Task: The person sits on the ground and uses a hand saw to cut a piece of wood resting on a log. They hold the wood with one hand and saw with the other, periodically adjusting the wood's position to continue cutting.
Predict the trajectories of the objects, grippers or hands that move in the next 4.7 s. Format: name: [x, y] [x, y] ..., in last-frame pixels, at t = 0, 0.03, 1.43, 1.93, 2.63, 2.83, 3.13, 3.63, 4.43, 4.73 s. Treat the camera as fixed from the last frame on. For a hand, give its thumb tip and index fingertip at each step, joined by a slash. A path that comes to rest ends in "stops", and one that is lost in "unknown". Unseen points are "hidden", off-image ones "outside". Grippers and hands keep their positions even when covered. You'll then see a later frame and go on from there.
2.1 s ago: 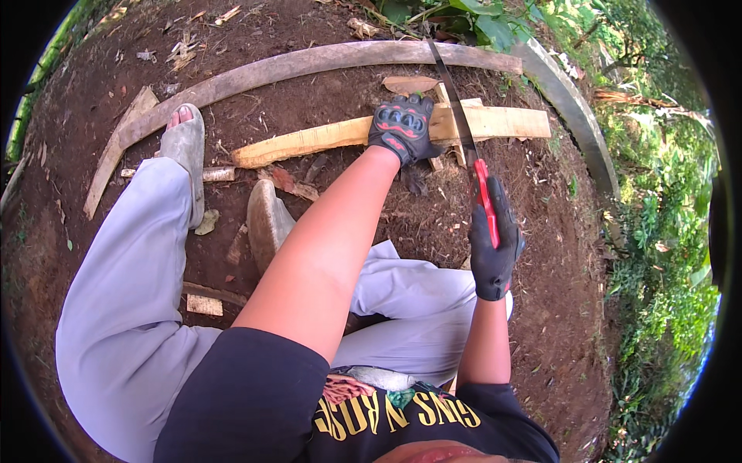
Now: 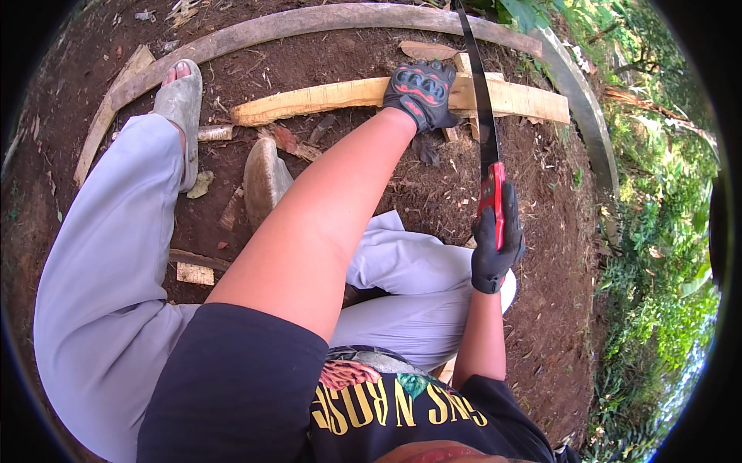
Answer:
hand saw with red handle: [489, 145] [488, 139] [493, 151] [487, 99] [488, 95] [490, 153] [487, 101] [494, 189] [495, 176] [487, 125]
right hand: [487, 211]/[505, 184] [488, 201]/[506, 174] [494, 214]/[512, 187] [495, 156]/[512, 130] [490, 147]/[504, 124] [488, 212]/[507, 187] [489, 158]/[508, 133] [494, 249]/[513, 225] [493, 237]/[513, 212] [494, 187]/[509, 162]

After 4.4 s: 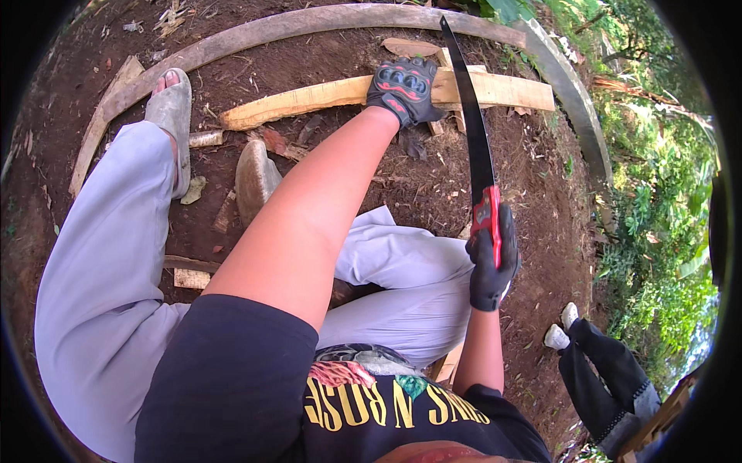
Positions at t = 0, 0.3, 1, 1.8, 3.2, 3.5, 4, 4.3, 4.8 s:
hand saw with red handle: [481, 166] [470, 116] [475, 146] [474, 137] [547, 106] [550, 105] [520, 87] [487, 83] [476, 85]
long pale yellow wooden plank: [388, 89] [388, 90] [393, 87] [399, 86] [468, 100] [480, 107] [457, 95] [440, 89] [428, 86]
left hand: [442, 113]/[426, 72] [442, 113]/[427, 72] [440, 113]/[425, 70] [441, 113]/[427, 69] [423, 104]/[408, 47] [441, 191]/[461, 162] [422, 108]/[424, 53] [423, 110]/[417, 60] [429, 113]/[424, 63]
right hand: [484, 226]/[502, 200] [481, 176]/[494, 151] [478, 206]/[496, 180] [475, 198]/[494, 174] [521, 141]/[544, 125] [524, 139]/[547, 124] [497, 139]/[520, 114] [475, 136]/[496, 110] [474, 139]/[494, 112]

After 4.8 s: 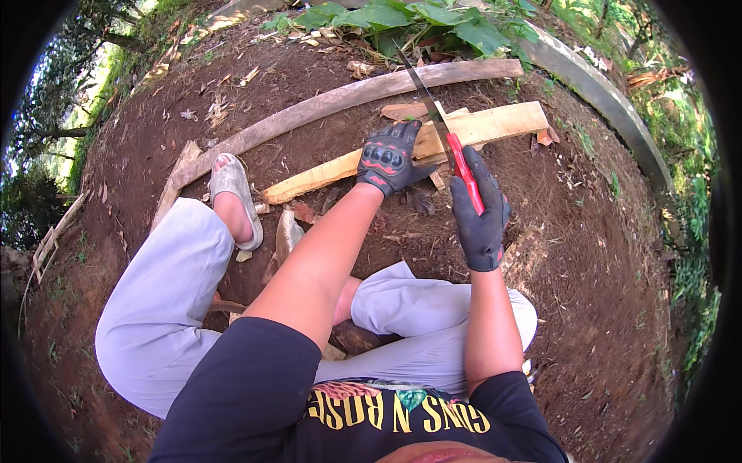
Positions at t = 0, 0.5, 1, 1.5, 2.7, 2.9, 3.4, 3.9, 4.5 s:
hand saw with red handle: [444, 130] [442, 128] [446, 137] [450, 149] [449, 145] [446, 148] [449, 151] [449, 150] [456, 148]
right hand: [457, 182]/[469, 150] [456, 211]/[461, 159] [471, 239]/[470, 176] [473, 261]/[464, 192] [460, 199]/[469, 166] [456, 202]/[465, 168] [459, 205]/[469, 171] [468, 204]/[479, 171] [490, 200]/[497, 168]

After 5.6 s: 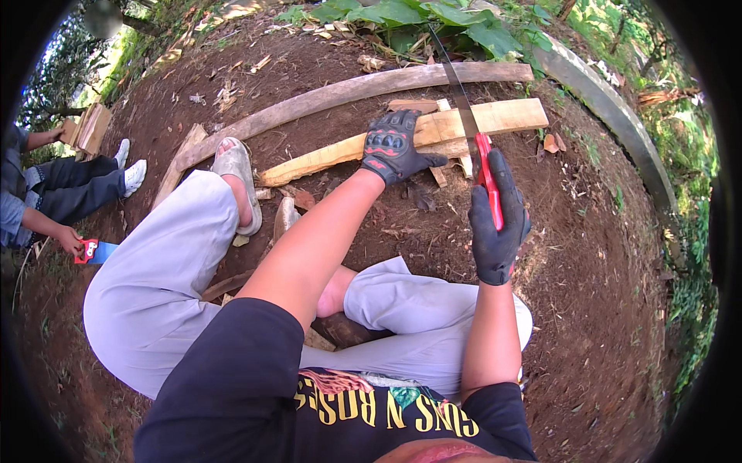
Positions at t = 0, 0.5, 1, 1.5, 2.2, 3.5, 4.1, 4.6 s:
hand saw with red handle: [472, 130] [458, 131] [462, 124] [459, 120] [473, 120] [429, 106] [466, 215] [493, 241]
long pale yellow wooden plank: [402, 134] [399, 138] [397, 146] [395, 140] [402, 140] [399, 151] [397, 149] [396, 147]
left hand: [444, 163]/[417, 114] [448, 162]/[424, 118] [446, 158]/[418, 130] [442, 149]/[416, 118] [434, 153]/[413, 123] [429, 147]/[424, 139] [423, 145]/[420, 139] [422, 137]/[419, 132]
right hand: [478, 192]/[493, 158] [468, 182]/[476, 150] [475, 173]/[484, 144] [474, 172]/[487, 139] [479, 178]/[496, 147] [455, 137]/[461, 114] [491, 284]/[497, 253] [540, 341]/[553, 293]

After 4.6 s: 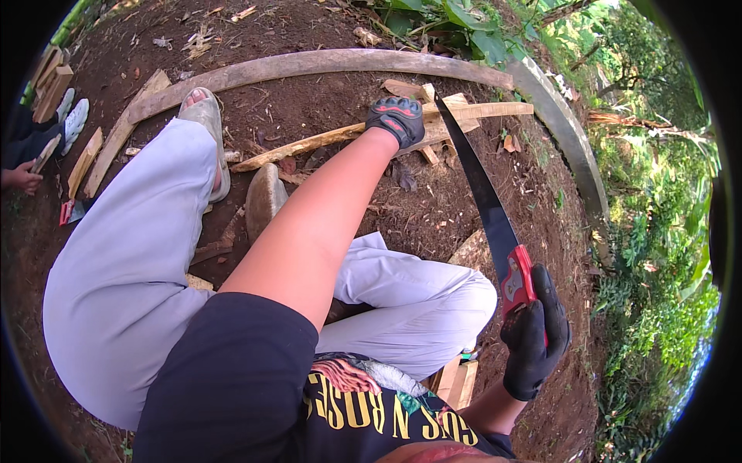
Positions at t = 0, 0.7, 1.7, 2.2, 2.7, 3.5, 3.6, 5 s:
hand saw with red handle: [499, 226] [472, 131] [461, 151] [516, 243] [445, 76] [449, 104] [450, 105] [506, 277]
long pale yellow wooden plank: [384, 123] [384, 126] [384, 125] [385, 115] [386, 123] [380, 117] [381, 117] [402, 127]
left hand: [415, 119]/[408, 113] [415, 123]/[410, 114] [416, 123]/[410, 117] [416, 115]/[407, 107] [418, 117]/[412, 110] [415, 112]/[409, 105] [415, 113]/[409, 105] [411, 145]/[409, 103]
right hand: [539, 306]/[543, 271] [508, 198]/[516, 169] [489, 202]/[492, 178] [505, 342]/[524, 310] [470, 117]/[474, 96] [476, 152]/[479, 130] [477, 154]/[480, 132] [462, 303]/[481, 290]

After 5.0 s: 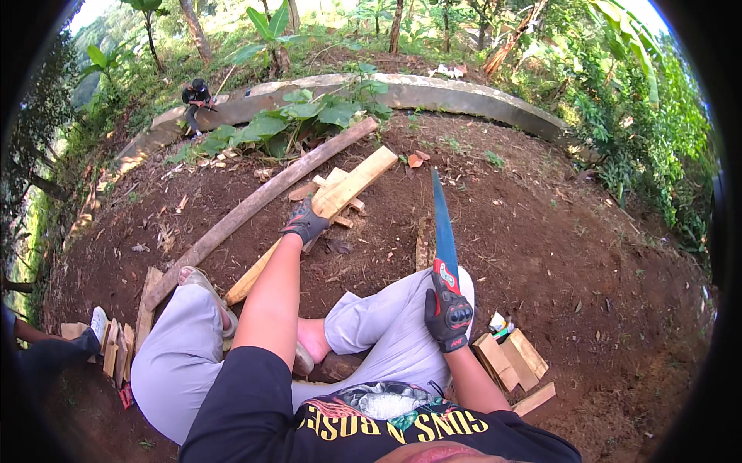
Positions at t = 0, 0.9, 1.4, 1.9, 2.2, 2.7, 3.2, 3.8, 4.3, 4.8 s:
hand saw with red handle: [446, 249] [453, 278] [436, 265] [437, 262] [437, 261] [439, 259] [438, 260] [435, 259] [435, 257] [428, 258]
long pale yellow wooden plank: [315, 216] [305, 217] [305, 217] [305, 217] [305, 217] [305, 217] [305, 217] [305, 218] [305, 219] [302, 231]
left hand: [327, 223]/[308, 198] [264, 262]/[269, 231] [284, 328]/[286, 314] [275, 315]/[272, 297] [265, 277]/[259, 253] [227, 248]/[217, 238] [225, 277]/[214, 270] [305, 253]/[291, 202] [308, 225]/[295, 201] [299, 243]/[293, 215]
right hand: [431, 293]/[436, 273] [430, 337]/[433, 322] [427, 340]/[418, 323] [424, 336]/[416, 321] [426, 332]/[419, 318] [429, 329]/[423, 315] [431, 328]/[423, 313] [426, 330]/[421, 315] [425, 331]/[420, 315] [421, 330]/[414, 314]

